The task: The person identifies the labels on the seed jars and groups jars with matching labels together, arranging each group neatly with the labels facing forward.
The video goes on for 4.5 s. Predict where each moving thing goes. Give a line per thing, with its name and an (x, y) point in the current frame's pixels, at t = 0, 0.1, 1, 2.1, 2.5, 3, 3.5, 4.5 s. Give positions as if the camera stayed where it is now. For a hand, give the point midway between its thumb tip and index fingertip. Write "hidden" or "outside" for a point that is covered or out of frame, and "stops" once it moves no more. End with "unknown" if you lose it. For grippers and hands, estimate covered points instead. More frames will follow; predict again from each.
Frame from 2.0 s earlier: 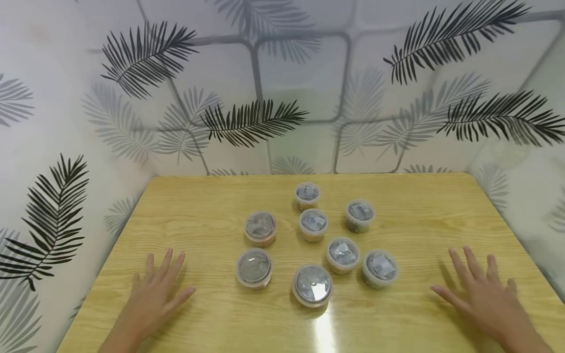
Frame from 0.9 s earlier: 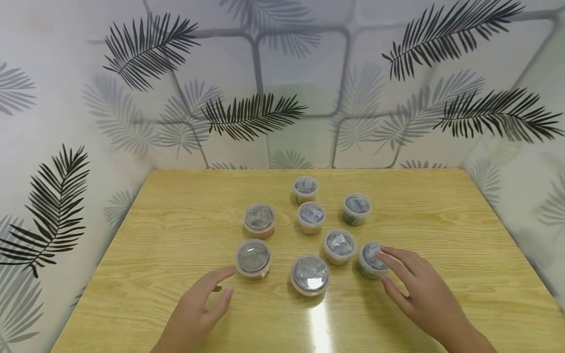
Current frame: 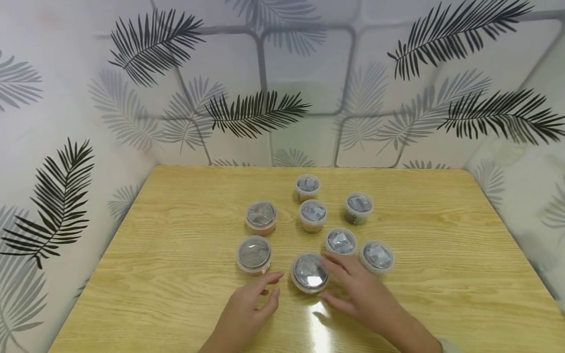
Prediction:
clear seed jar with orange label: (310, 274) (310, 274) (310, 276) (304, 266) (300, 269) (299, 271) (302, 276) (302, 278)
right hand: (319, 269) (316, 270) (309, 265) (316, 252) (313, 255) (317, 255) (315, 260) (315, 265)

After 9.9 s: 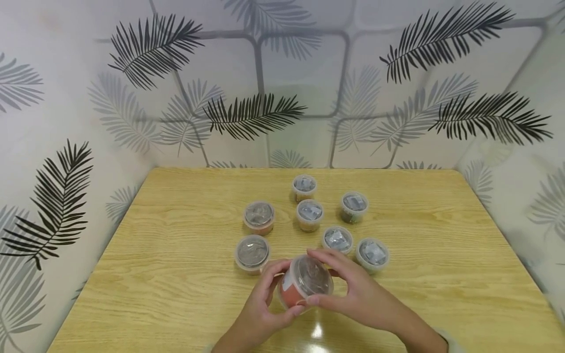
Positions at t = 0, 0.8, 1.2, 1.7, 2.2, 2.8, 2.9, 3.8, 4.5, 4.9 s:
clear seed jar with orange label: (305, 283) (342, 242) (387, 211) (428, 203) (454, 206) (456, 205) stops
clear seed jar with orange label: (252, 254) (252, 254) (252, 254) (252, 254) (252, 254) (252, 254) (252, 254) (258, 254) (291, 259) (299, 265)
left hand: (299, 277) (265, 249) (263, 245) (263, 246) (264, 246) (263, 246) (262, 246) (267, 245) (283, 251) (289, 257)
right hand: (308, 265) (337, 226) (377, 200) (415, 194) (441, 197) (444, 197) (444, 196) (400, 194) (331, 250) (320, 249)

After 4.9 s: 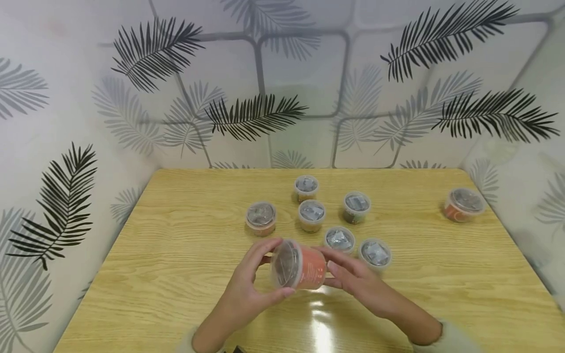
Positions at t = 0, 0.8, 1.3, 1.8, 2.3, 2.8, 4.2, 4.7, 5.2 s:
clear seed jar with orange label: (299, 266) (301, 267) (304, 266) (304, 267) (305, 271) (304, 270) (306, 275) stops
left hand: (289, 258) (290, 259) (289, 256) (289, 258) (291, 263) (289, 260) (291, 266) (293, 265) (294, 269)

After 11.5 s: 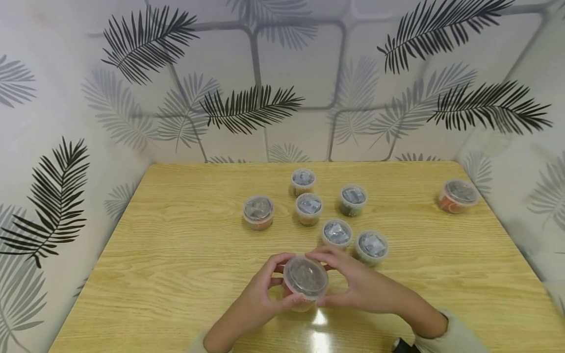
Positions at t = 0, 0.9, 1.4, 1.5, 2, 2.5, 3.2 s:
clear seed jar with orange label: (305, 282) (319, 276) (381, 217) (391, 209) (424, 194) stops
left hand: (298, 268) (292, 260) (255, 213) (255, 210) (265, 202) stops
right hand: (311, 270) (316, 264) (373, 211) (383, 204) (407, 190) stops

